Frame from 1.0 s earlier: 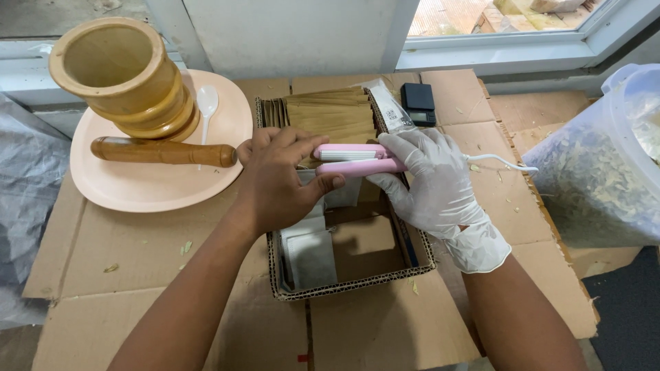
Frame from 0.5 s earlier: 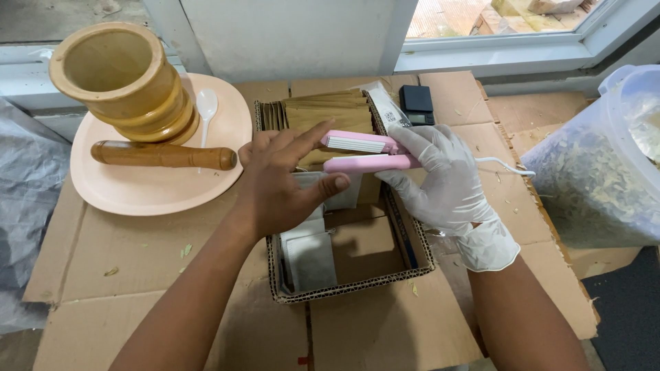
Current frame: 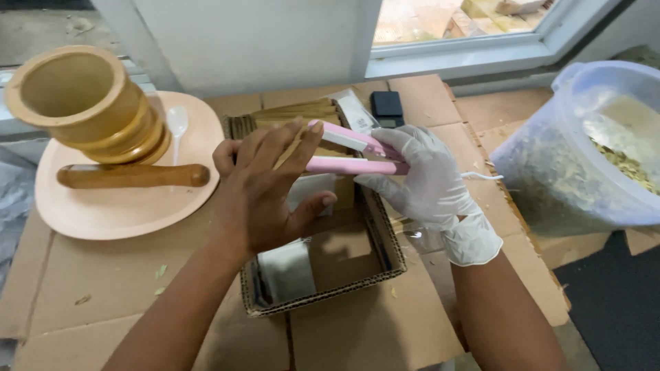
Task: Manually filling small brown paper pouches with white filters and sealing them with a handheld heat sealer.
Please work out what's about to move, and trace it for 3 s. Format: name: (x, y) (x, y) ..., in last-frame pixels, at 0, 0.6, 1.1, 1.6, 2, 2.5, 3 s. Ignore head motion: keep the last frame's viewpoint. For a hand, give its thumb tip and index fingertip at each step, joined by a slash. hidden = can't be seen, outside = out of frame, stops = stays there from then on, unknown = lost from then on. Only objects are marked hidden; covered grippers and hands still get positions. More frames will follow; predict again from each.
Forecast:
pink handheld heat sealer: (373, 157) (457, 151) (457, 167) (458, 168) (457, 165) (473, 171) hidden
brown paper pouch: hidden (416, 190) (416, 190) (416, 190) (416, 190) (408, 180) (426, 148)
left hand: (332, 197)/(319, 131) (424, 189)/(418, 132) (418, 187)/(429, 138) (430, 192)/(434, 167) (394, 176)/(405, 153) (389, 150)/(394, 148) (378, 108)/(378, 115)
right hand: (360, 175)/(371, 133) (451, 169)/(469, 160) (449, 184)/(468, 171) (444, 165)/(461, 152) (420, 167)/(429, 159) (399, 186)/(408, 161) (421, 153)/(413, 139)

